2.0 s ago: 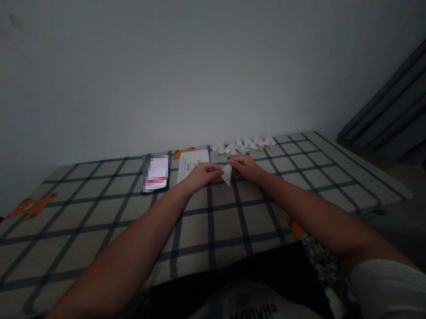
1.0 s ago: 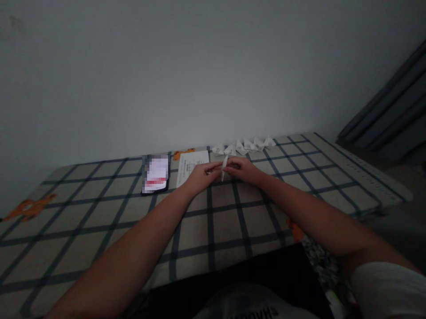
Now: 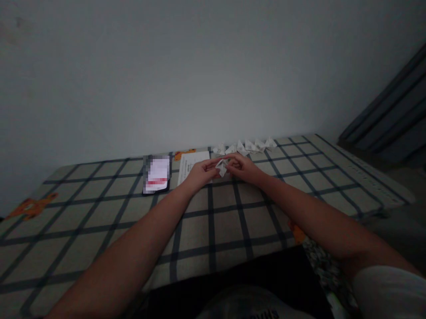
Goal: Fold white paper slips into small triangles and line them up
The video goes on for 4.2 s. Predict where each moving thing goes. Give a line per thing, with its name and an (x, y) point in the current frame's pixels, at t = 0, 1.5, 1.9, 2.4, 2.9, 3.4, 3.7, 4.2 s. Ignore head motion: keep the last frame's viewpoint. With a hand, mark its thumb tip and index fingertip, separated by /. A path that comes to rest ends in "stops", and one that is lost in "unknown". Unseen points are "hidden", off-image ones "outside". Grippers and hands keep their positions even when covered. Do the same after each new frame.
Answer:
folded white paper triangle: (222, 167) (222, 169) (223, 169) (225, 173) (224, 170) (221, 160) stops
left hand: (221, 171)/(223, 159) (224, 172)/(225, 171) (225, 173)/(225, 172) (225, 171)/(226, 173) (221, 167)/(223, 167) (211, 156)/(212, 156) (207, 153)/(206, 155) (210, 156)/(210, 152)
right hand: (227, 169)/(223, 160) (226, 170)/(225, 168) (227, 169)/(228, 169) (227, 169)/(228, 171) (228, 165)/(229, 168) (231, 159)/(232, 160) stops

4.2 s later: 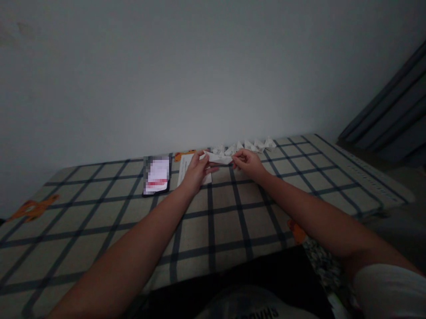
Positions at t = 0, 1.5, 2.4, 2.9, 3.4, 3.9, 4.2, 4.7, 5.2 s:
folded white paper triangle: (219, 159) (222, 164) stops
left hand: (210, 157)/(209, 153) (220, 165)/(219, 167) (220, 166)/(219, 169) (221, 166)/(219, 170) (222, 170)/(221, 170) (223, 171)/(221, 170) (222, 170)/(220, 169) (223, 170)/(220, 166) (221, 167)/(219, 165)
right hand: (231, 159)/(234, 160) (225, 172)/(228, 174) (226, 171)/(228, 175) (227, 168)/(230, 174) (227, 170)/(230, 176) (225, 172)/(226, 173) (225, 172)/(226, 172) (226, 171)/(232, 175) (225, 172)/(232, 174)

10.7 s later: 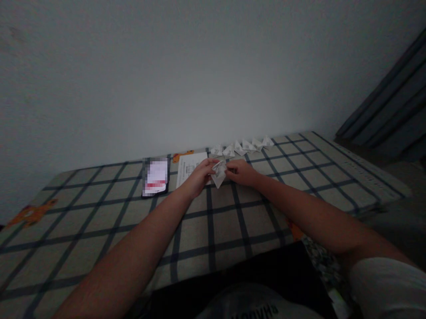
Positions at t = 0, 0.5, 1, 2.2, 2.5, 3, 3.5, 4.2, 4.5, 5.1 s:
folded white paper triangle: (219, 173) (220, 172) (218, 169) (219, 172) (218, 171) (220, 172) (218, 168) (220, 166) (243, 157) (279, 145)
left hand: (215, 174)/(219, 163) (218, 168)/(218, 163) (217, 168)/(216, 163) (218, 170)/(218, 161) (215, 172)/(220, 159) (217, 170)/(219, 163) (214, 168)/(213, 163) (215, 168)/(214, 161) (223, 177)/(227, 168) (266, 177)/(271, 172)
right hand: (226, 173)/(232, 176) (223, 172)/(221, 164) (221, 173)/(219, 166) (225, 168)/(226, 168) (226, 170)/(230, 174) (228, 169)/(232, 173) (227, 166)/(230, 168) (226, 174)/(229, 172) (249, 161)/(250, 164) (283, 151)/(283, 150)

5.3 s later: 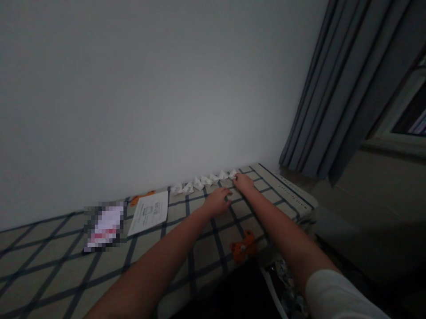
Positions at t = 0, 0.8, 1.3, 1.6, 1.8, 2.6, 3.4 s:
left hand: (229, 202)/(232, 195) (223, 195)/(225, 188) (174, 199)/(176, 194) (153, 207)/(156, 198) (150, 208)/(155, 199) (154, 206)/(156, 197) (144, 203)/(146, 201)
right hand: (235, 179)/(236, 179) (231, 177)/(232, 171) (174, 200)/(173, 198) (152, 217)/(152, 214) (151, 226)/(154, 218) (154, 220)/(157, 218) (165, 197)/(165, 200)

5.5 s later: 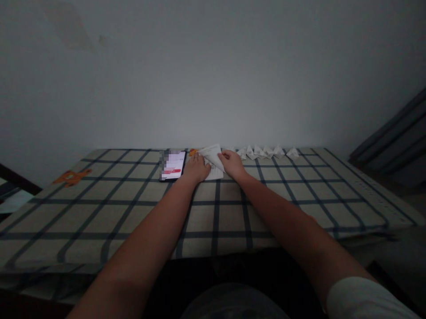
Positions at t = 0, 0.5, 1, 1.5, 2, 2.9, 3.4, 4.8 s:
white printed paper slip: (212, 157) (222, 154) (221, 152) (238, 143) (214, 147) (228, 159) stops
left hand: (210, 164)/(204, 156) (210, 162)/(201, 155) (211, 163)/(210, 155) (213, 163)/(209, 155) (210, 149)/(213, 145) (230, 159)/(227, 152) (228, 156)/(228, 155) (229, 157)/(229, 155)
right hand: (219, 155)/(218, 158) (233, 148)/(229, 152) (231, 146)/(228, 150) (245, 141)/(242, 141) (217, 151)/(213, 149) (238, 153)/(235, 157) (238, 154)/(236, 158) (238, 156)/(239, 162)

